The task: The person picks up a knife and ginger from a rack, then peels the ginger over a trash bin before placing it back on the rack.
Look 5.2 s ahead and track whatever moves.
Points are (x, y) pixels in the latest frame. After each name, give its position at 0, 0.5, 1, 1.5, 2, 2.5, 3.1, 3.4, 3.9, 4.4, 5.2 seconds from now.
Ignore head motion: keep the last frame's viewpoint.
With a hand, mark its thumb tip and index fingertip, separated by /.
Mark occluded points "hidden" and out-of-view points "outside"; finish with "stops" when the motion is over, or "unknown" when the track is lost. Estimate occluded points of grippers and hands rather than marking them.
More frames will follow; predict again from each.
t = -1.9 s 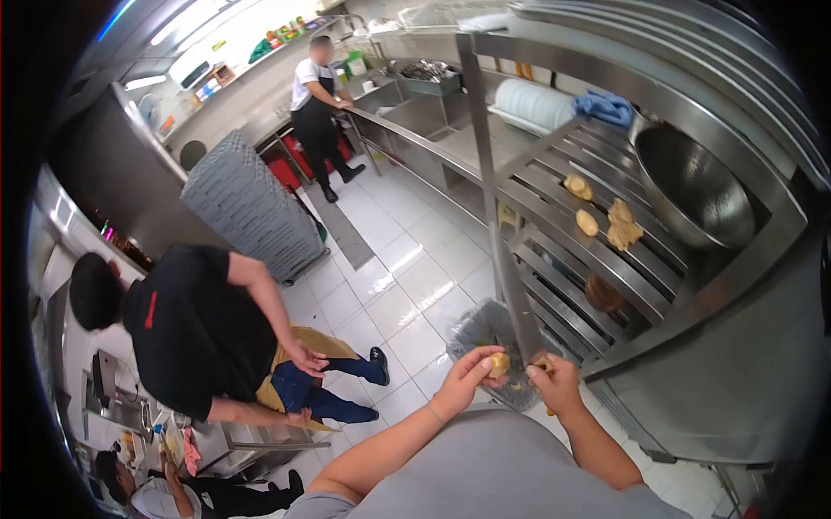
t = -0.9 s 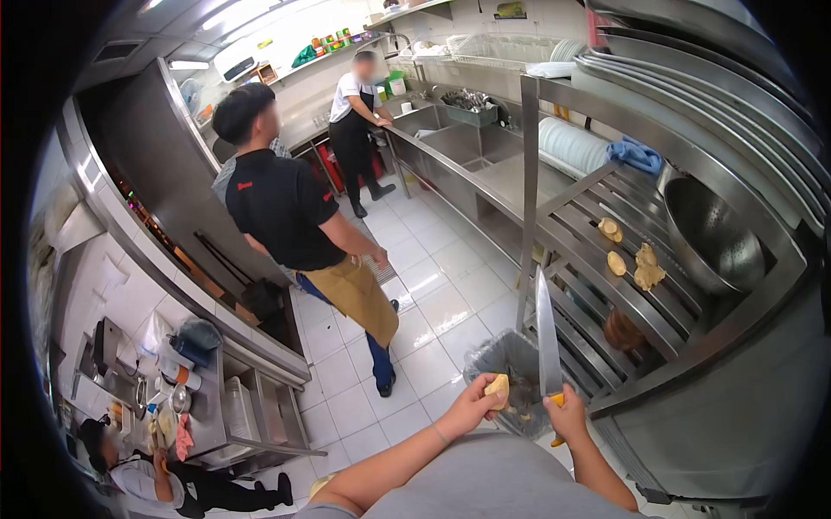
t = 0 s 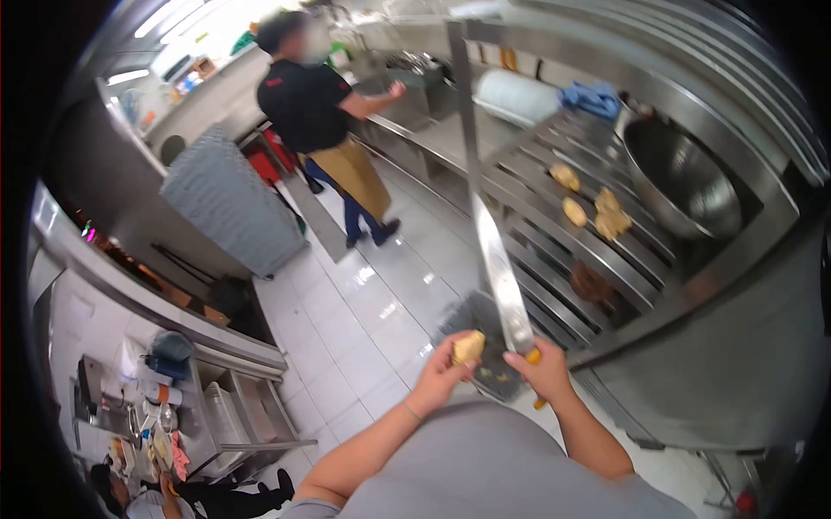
large knife with yellow handle: (509, 301) (490, 300) (485, 312) (485, 323) (462, 330) (474, 326) (474, 318) (499, 300) (504, 300) (494, 306) (494, 313)
pale peeled ginger piece: (467, 346) (479, 351) (482, 357) (484, 364) (474, 369) (478, 365) (479, 361) (477, 341) (479, 348) (485, 357) (490, 359)
left hand: (473, 361)/(472, 331) (480, 365)/(485, 334) (485, 368)/(489, 341) (487, 372)/(492, 350) (485, 374)/(489, 365) (470, 359)/(484, 356) (487, 364)/(491, 354) (469, 347)/(481, 334) (477, 358)/(478, 335) (489, 369)/(488, 343) (498, 369)/(495, 345)
right hand: (506, 355)/(518, 351) (498, 353)/(510, 350) (497, 358)/(512, 355) (498, 367)/(508, 361) (490, 372)/(510, 368) (491, 369)/(512, 368) (492, 366)/(500, 360) (508, 352)/(504, 352) (507, 345)/(523, 339) (503, 357)/(518, 359) (506, 360)/(525, 360)

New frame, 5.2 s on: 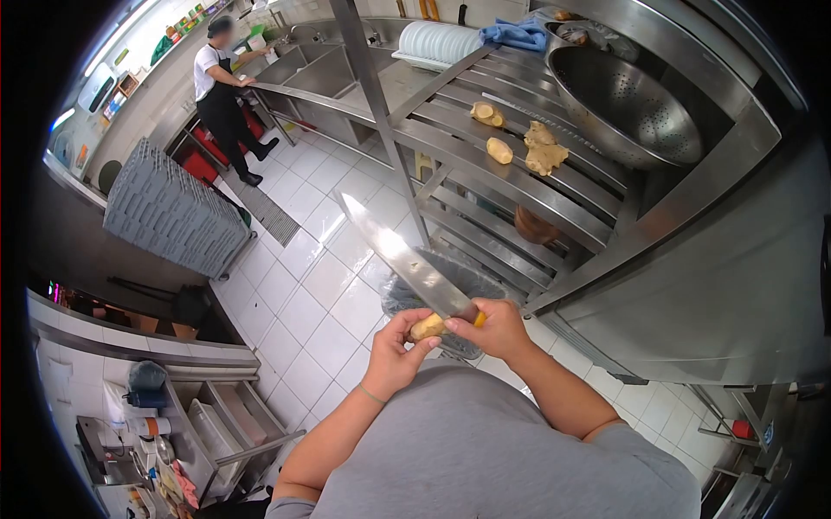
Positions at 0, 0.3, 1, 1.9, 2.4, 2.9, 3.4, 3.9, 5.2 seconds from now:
large knife with yellow handle: (425, 276) (425, 275) (419, 285) (427, 277) (424, 274) (421, 273) (413, 280) (405, 289) (416, 283)
left hand: (438, 337)/(430, 311) (441, 332)/(430, 308) (441, 336)/(430, 313) (447, 329)/(438, 306) (442, 332)/(436, 302) (445, 344)/(442, 314) (442, 352)/(445, 314) (442, 348)/(441, 326) (440, 341)/(433, 317)
right hand: (446, 325)/(469, 321) (444, 323)/(480, 320) (446, 327)/(475, 321) (449, 318)/(472, 320) (446, 322)/(470, 325) (449, 327)/(462, 327) (442, 335)/(455, 337) (444, 339)/(463, 329) (445, 330)/(456, 317)

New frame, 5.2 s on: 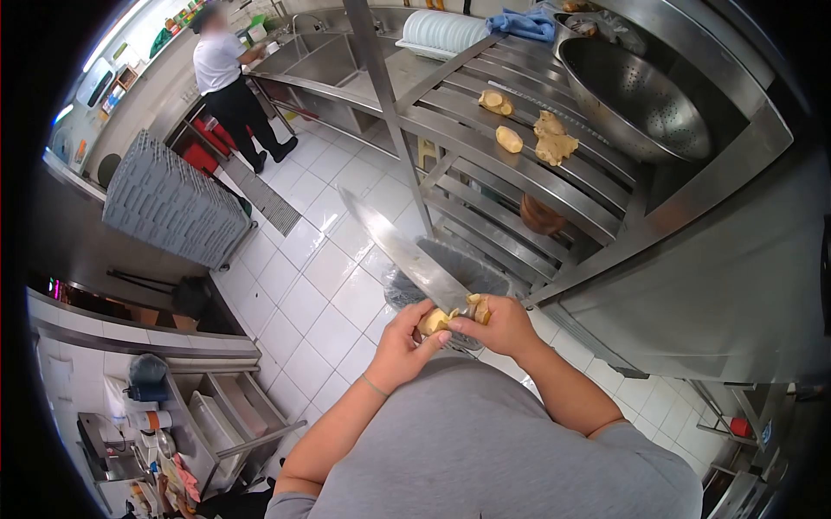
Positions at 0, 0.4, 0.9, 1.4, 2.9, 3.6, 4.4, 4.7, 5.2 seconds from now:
large knife with yellow handle: (423, 272) (417, 280) (406, 290) (424, 275) (430, 266) (417, 274) (453, 253) (450, 254) (428, 267)
pale peeled ginger piece: (434, 322) (434, 325) (432, 330) (439, 324) (439, 315) (437, 330) (423, 309) (426, 306) (430, 309)
left hand: (447, 332)/(440, 308) (452, 337)/(445, 314) (450, 338)/(443, 323) (451, 332)/(447, 312) (448, 327)/(450, 300) (448, 337)/(453, 318) (428, 316)/(427, 292) (433, 316)/(432, 292) (438, 320)/(436, 292)
right hand: (453, 320)/(464, 308) (456, 326)/(470, 312) (454, 332)/(478, 318) (455, 320)/(470, 309) (457, 318)/(471, 314) (447, 320)/(453, 316) (470, 269)/(489, 272) (465, 278)/(485, 278) (454, 308)/(474, 304)

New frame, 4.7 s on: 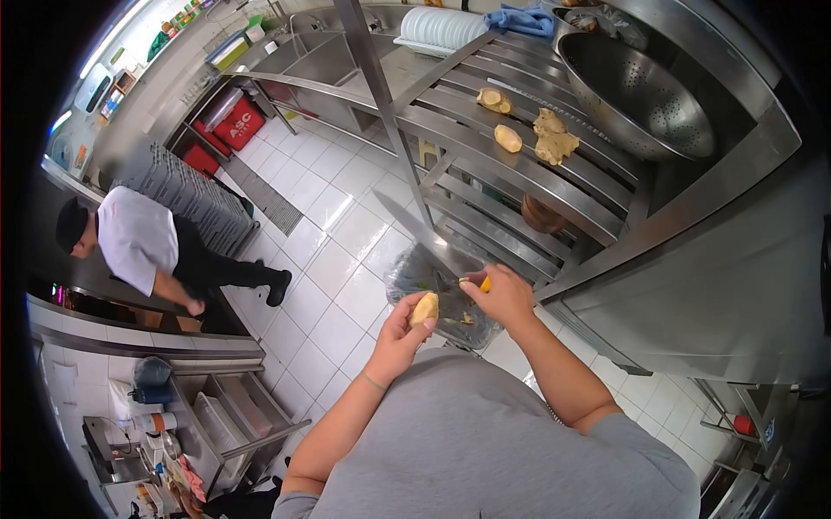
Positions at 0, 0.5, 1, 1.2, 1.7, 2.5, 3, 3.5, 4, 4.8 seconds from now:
large knife with yellow handle: (451, 256) (428, 270) (431, 270) (432, 272) (427, 275) (407, 294) (407, 280) (392, 290) (443, 259) (430, 271)
pale peeled ginger piece: (426, 309) (430, 312) (436, 314) (439, 316) (440, 319) (430, 332) (429, 335) (427, 335) (419, 317) (432, 321)
left hand: (432, 319)/(432, 294) (438, 323)/(436, 295) (446, 324)/(442, 296) (449, 327)/(444, 299) (455, 329)/(449, 307) (450, 339)/(429, 337) (425, 346)/(433, 313) (433, 343)/(435, 313) (407, 321)/(423, 293) (421, 326)/(430, 300)
right hand: (465, 280)/(486, 279) (454, 311)/(474, 306) (454, 316)/(484, 309) (456, 318)/(485, 312) (456, 321)/(484, 315) (445, 331)/(479, 325) (438, 326)/(456, 338) (437, 340)/(456, 327) (456, 312)/(464, 312) (449, 321)/(472, 321)

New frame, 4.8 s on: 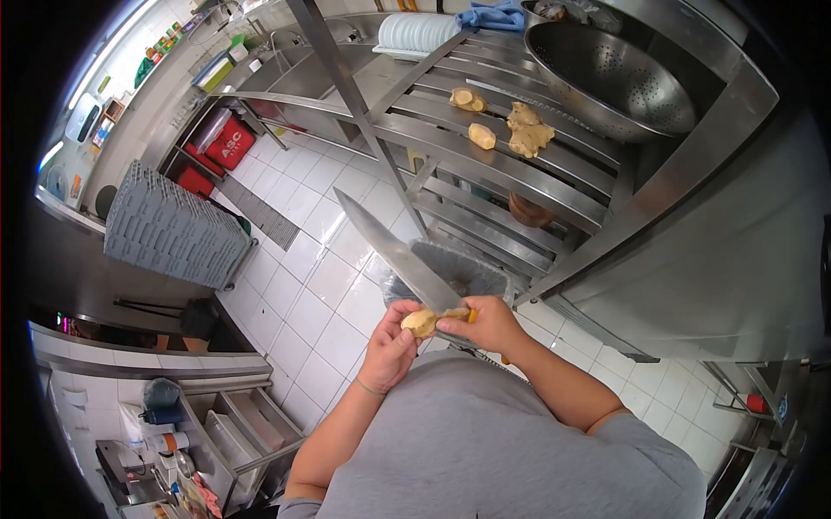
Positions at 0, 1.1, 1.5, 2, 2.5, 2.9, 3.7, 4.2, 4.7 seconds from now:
large knife with yellow handle: (417, 274) (394, 293) (399, 283) (409, 271) (410, 276) (408, 274) (438, 255) (452, 261) (471, 282)
pale peeled ginger piece: (419, 323) (420, 334) (424, 329) (428, 325) (421, 320) (426, 319) (413, 298) (428, 163) (446, 124)
left hand: (408, 329)/(417, 302) (431, 340)/(426, 308) (427, 335)/(420, 314) (428, 331)/(420, 310) (414, 322)/(417, 302) (429, 326)/(418, 306) (405, 299)/(408, 282) (435, 178)/(427, 149) (458, 83)/(455, 62)
right hand: (439, 322)/(463, 320) (434, 337)/(460, 327) (438, 330)/(469, 324) (439, 323)/(454, 323) (439, 322)/(459, 318) (438, 321)/(461, 314) (458, 278)/(480, 286) (461, 287)/(480, 284) (484, 319)/(494, 312)

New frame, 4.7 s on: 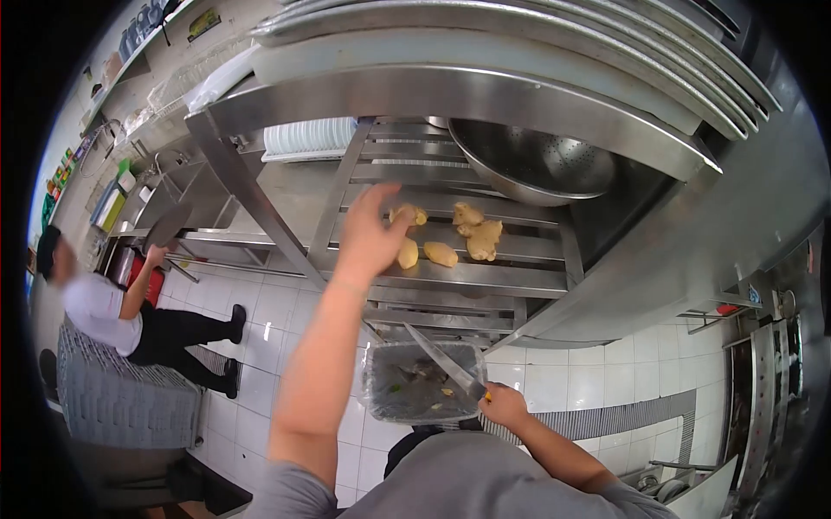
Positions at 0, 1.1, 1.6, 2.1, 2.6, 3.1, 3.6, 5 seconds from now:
large knife with yellow handle: (454, 371) (439, 387) (432, 403) (423, 418) (413, 429) (416, 432) (411, 441) (419, 421)
knobby ginger piece with cut end: (410, 215) (417, 452) (414, 450) (445, 457) (448, 458) (451, 453) (449, 453) (447, 443)
left hand: (405, 207)/(393, 182) (422, 467)/(411, 442) (414, 466)/(408, 445) (454, 482)/(441, 448) (453, 481)/(446, 450) (459, 471)/(447, 442) (464, 462)/(452, 435) (465, 455)/(452, 442)
right hand: (483, 396)/(486, 385) (486, 407)/(480, 392) (490, 432)/(484, 415) (470, 461)/(469, 439) (471, 460)/(470, 434) (473, 452)/(477, 428) (473, 458)/(477, 432) (463, 445)/(480, 424)

